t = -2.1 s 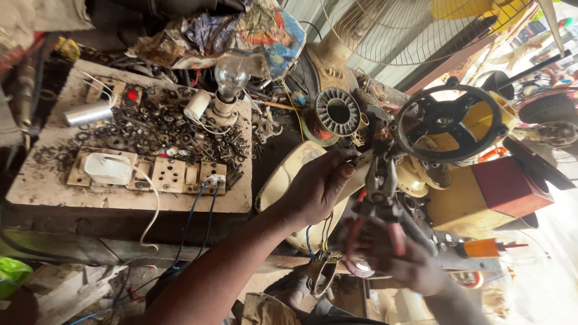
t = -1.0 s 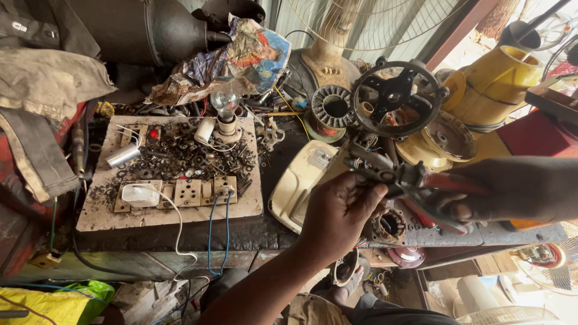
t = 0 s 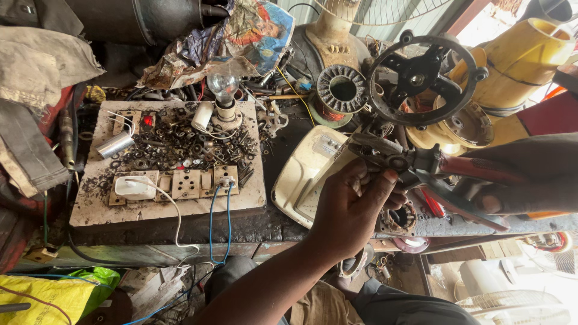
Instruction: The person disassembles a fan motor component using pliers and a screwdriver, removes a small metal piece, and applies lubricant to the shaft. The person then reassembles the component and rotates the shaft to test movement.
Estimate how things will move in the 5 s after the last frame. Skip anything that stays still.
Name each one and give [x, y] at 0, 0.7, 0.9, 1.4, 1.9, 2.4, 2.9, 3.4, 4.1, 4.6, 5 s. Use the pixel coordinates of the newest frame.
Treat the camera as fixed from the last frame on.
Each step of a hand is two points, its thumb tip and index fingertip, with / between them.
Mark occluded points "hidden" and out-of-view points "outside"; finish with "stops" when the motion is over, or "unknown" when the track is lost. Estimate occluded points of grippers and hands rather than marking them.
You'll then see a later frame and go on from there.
red-handled combination pliers: [420, 166] [380, 183] [367, 187] [421, 177] [424, 163] [414, 172] [365, 186] [338, 258] [324, 276] [294, 296] outside
cream table fan stand with black motor frame: [348, 155] [350, 159] [341, 167] [350, 163] [347, 164] [352, 157] [344, 162] [342, 155] stops
left hand: [390, 177]/[401, 173] [342, 173]/[330, 152] [339, 185]/[326, 163] [410, 199]/[408, 194] [408, 178]/[414, 169] [359, 188]/[351, 169] [339, 187]/[326, 163] [331, 269]/[325, 244] [326, 273]/[326, 260] [318, 302]/[318, 281] outside/[316, 307]
right hand: [480, 213]/[447, 181] [387, 230]/[374, 200] [379, 245]/[359, 223] [472, 229]/[434, 200] [481, 198]/[456, 172] [442, 225]/[429, 210] [366, 240]/[350, 224] [330, 279]/[329, 262] [324, 280]/[323, 269] [311, 300]/[306, 291] outside

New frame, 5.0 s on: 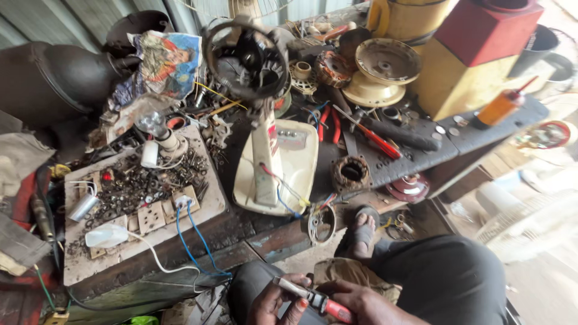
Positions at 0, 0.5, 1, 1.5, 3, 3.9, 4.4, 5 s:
red-handled combination pliers: [316, 300] outside outside [386, 271] [309, 108] [305, 97] [335, 139] [320, 114]
cream table fan stand with black motor frame: [265, 144] [265, 144] [265, 144] [265, 144] [238, 97] [237, 97] [235, 94] [240, 89]
left hand: [306, 300]/[302, 280] outside outside/[271, 323] [281, 213]/[242, 180] [254, 104]/[234, 76] [245, 94]/[234, 79] [240, 88]/[232, 80] [238, 87]/[234, 79]
right hand: [335, 318]/[321, 307] outside outside [391, 282]/[384, 263] [353, 95]/[335, 104] [345, 72]/[338, 89] [359, 145]/[342, 135] [360, 108]/[338, 114]

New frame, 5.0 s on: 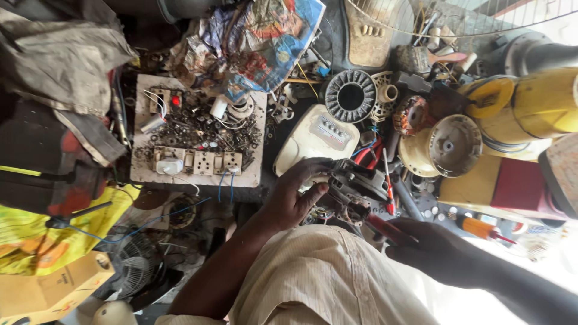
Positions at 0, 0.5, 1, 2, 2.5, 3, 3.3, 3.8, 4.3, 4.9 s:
red-handled combination pliers: [366, 215] [364, 208] [364, 211] [365, 221] [354, 218] [365, 219] [361, 222] [350, 216] [365, 221] [361, 221]
cream table fan stand with black motor frame: [327, 167] [318, 167] [319, 145] [321, 160] [342, 158] [343, 154] [337, 154] [356, 152] stops
left hand: [327, 186]/[329, 168] [322, 185]/[322, 171] [384, 198]/[390, 156] [375, 186]/[381, 176] [374, 189]/[379, 178] [381, 183]/[384, 174] [381, 188]/[382, 176] [380, 183]/[380, 173] [383, 178]/[387, 170] [385, 188]/[388, 172]
right hand: [390, 250]/[377, 220] [388, 245]/[387, 225] [359, 222]/[351, 207] [391, 254]/[382, 232] [349, 230]/[342, 217] [383, 255]/[368, 228] [388, 254]/[371, 223] [348, 227]/[339, 211] [381, 255]/[389, 249] [366, 236]/[353, 216]

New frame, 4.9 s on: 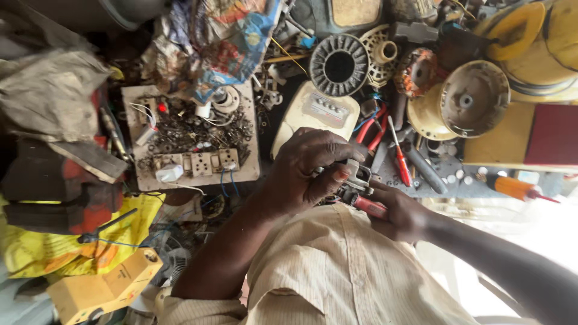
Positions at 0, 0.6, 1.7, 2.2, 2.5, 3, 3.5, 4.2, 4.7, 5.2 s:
red-handled combination pliers: [361, 202] [362, 205] hidden hidden hidden hidden hidden [359, 204] [385, 145] [379, 158]
cream table fan stand with black motor frame: [321, 135] [330, 142] [301, 158] [301, 158] [309, 161] [314, 162] [321, 159] [307, 162] [294, 170] [300, 205]
left hand: [348, 176]/[356, 155] [350, 169]/[355, 157] [373, 221]/[394, 211] [381, 217]/[389, 206] [380, 212]/[387, 204] [379, 210]/[393, 205] [369, 211]/[381, 193] [301, 210]/[286, 198] [300, 192]/[286, 187] [305, 209]/[292, 205]
right hand: [369, 217]/[352, 198] [372, 233]/[374, 215] [375, 237]/[375, 226] [372, 238]/[370, 216] [372, 239]/[355, 200] [375, 238]/[357, 193] [365, 233]/[348, 195] [376, 225]/[362, 193] [385, 165]/[402, 147] [377, 173]/[397, 160]

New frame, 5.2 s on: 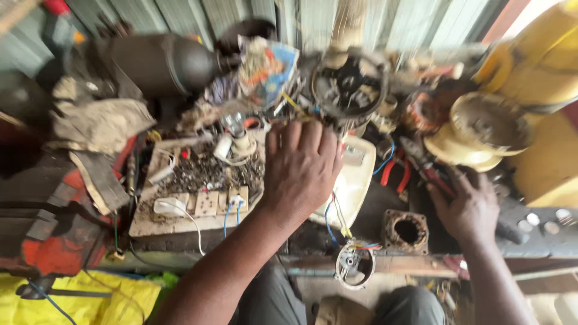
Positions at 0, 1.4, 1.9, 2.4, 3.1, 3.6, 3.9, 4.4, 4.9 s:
red-handled combination pliers: [426, 170] [441, 177] [431, 175] [437, 177] [432, 178] [435, 176] [435, 174] [438, 177] [438, 177]
cream table fan stand with black motor frame: [336, 158] [352, 148] [331, 166] [326, 172] [338, 170] [338, 170] [339, 169] [335, 170] [341, 169]
left hand: [342, 148]/[325, 141] [345, 156]/[332, 142] [330, 198]/[318, 167] [339, 203]/[327, 171] [352, 206]/[324, 179] [354, 205]/[321, 175] stops
right hand: [430, 188]/[449, 167] [453, 187]/[476, 166] [439, 186]/[460, 165] [440, 191]/[458, 170] [436, 193]/[456, 180] [437, 193]/[455, 179] [438, 190]/[456, 175] [438, 190]/[454, 173] [433, 195]/[456, 174]

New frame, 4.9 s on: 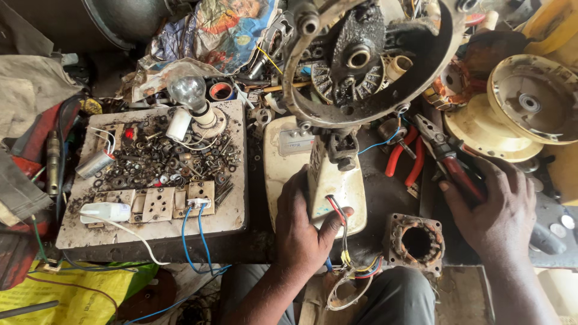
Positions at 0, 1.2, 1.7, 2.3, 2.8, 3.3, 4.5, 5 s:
metal rotor with shaft: [390, 129] [390, 129] [388, 133] outside outside outside hidden outside
left hand: [350, 212]/[306, 170] [341, 214]/[303, 178] [339, 213]/[299, 174] outside/[401, 310] outside outside outside/[546, 307] outside
right hand: [445, 187]/[477, 161] [389, 157]/[409, 126] [377, 148]/[404, 122] outside/[489, 324] outside outside outside outside

